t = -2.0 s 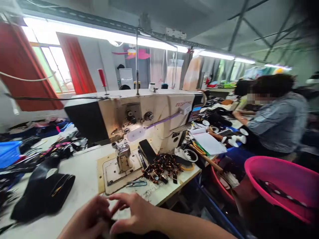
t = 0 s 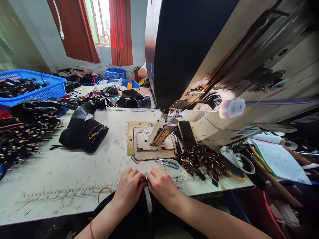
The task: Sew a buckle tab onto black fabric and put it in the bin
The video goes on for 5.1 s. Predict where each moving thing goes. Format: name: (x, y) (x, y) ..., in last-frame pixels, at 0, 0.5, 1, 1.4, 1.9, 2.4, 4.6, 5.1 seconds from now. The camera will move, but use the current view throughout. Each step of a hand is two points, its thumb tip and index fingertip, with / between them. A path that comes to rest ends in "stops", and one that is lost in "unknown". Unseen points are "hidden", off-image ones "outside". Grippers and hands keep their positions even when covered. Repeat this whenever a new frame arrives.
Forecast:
hammer with wooden handle: (274, 183) (274, 183) (274, 183) (274, 183) (274, 183) (274, 183) (271, 164) (278, 155)
left hand: (142, 180)/(144, 182) (144, 182)/(145, 181) (144, 182)/(145, 180) (142, 180)/(144, 182) (142, 181)/(148, 183) (143, 186)/(148, 185) unknown
right hand: (151, 180)/(149, 183) (149, 180)/(148, 182) (154, 177)/(151, 179) (150, 178)/(148, 182) (152, 179)/(152, 185) (154, 180)/(150, 182) (271, 166)/(269, 168) (279, 161)/(285, 161)

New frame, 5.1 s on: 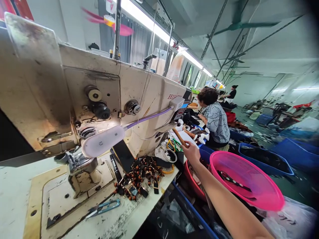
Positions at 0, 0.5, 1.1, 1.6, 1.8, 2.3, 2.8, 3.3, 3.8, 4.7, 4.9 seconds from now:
hammer with wooden handle: (181, 140) (198, 155) outside outside outside outside outside outside outside outside outside
right hand: (182, 145)/(185, 143) (193, 160)/(197, 157) outside outside outside outside outside outside outside outside outside

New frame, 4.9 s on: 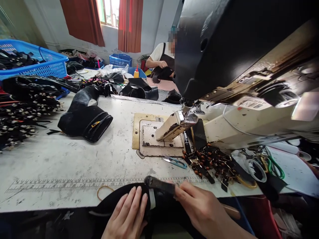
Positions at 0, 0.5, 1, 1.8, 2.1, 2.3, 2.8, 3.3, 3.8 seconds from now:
black fabric piece with white tape strips: (149, 212) (147, 205) (143, 202) (118, 211) (116, 210) (116, 209) (114, 211) (110, 213) (111, 214)
hammer with wooden handle: (174, 193) (182, 184) (187, 181) (137, 184) (131, 181) (131, 180) (127, 182) (124, 185) (122, 181)
left hand: (145, 217)/(147, 198) (135, 202)/(138, 191) (111, 182)/(115, 178) (102, 182)/(110, 184) (103, 182)/(110, 183) (104, 181)/(107, 184) (101, 183)/(105, 185) (93, 186)/(100, 187) (87, 192)/(95, 190)
right hand: (183, 192)/(168, 180) (190, 193)/(179, 178) (195, 193)/(184, 175) (145, 186)/(131, 173) (140, 182)/(126, 170) (141, 182)/(127, 171) (137, 186)/(124, 173) (135, 186)/(121, 174) (132, 186)/(121, 176)

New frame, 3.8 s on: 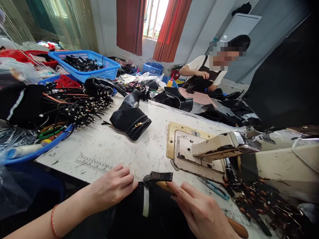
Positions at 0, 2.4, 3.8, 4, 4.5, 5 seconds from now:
black fabric piece with white tape strips: (152, 215) (194, 169) (208, 186) (221, 189) (239, 200) (246, 188)
blue thread snips: (215, 189) (215, 189) (235, 174) (254, 178) (266, 185) (266, 174)
left hand: (131, 184)/(137, 184) (220, 193)/(217, 190) (222, 130)/(212, 131) (245, 149)/(226, 135) (264, 165)/(242, 159) (258, 164)/(244, 153)
right hand: (178, 197)/(165, 182) outside (239, 166)/(212, 159) (252, 167)/(229, 169) (261, 185)/(244, 171) (263, 166)/(248, 169)

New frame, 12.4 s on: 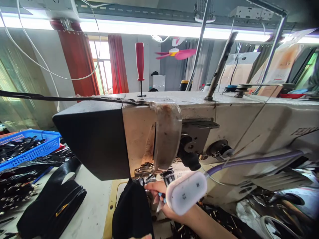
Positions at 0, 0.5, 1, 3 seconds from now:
black fabric piece with white tape strips: (133, 212) (131, 196) (132, 192) (124, 208)
blue thread snips: (161, 201) (162, 200) (162, 201) outside
right hand: (157, 199)/(143, 191) (157, 195)/(147, 189) (157, 196)/(146, 190) outside/(160, 230)

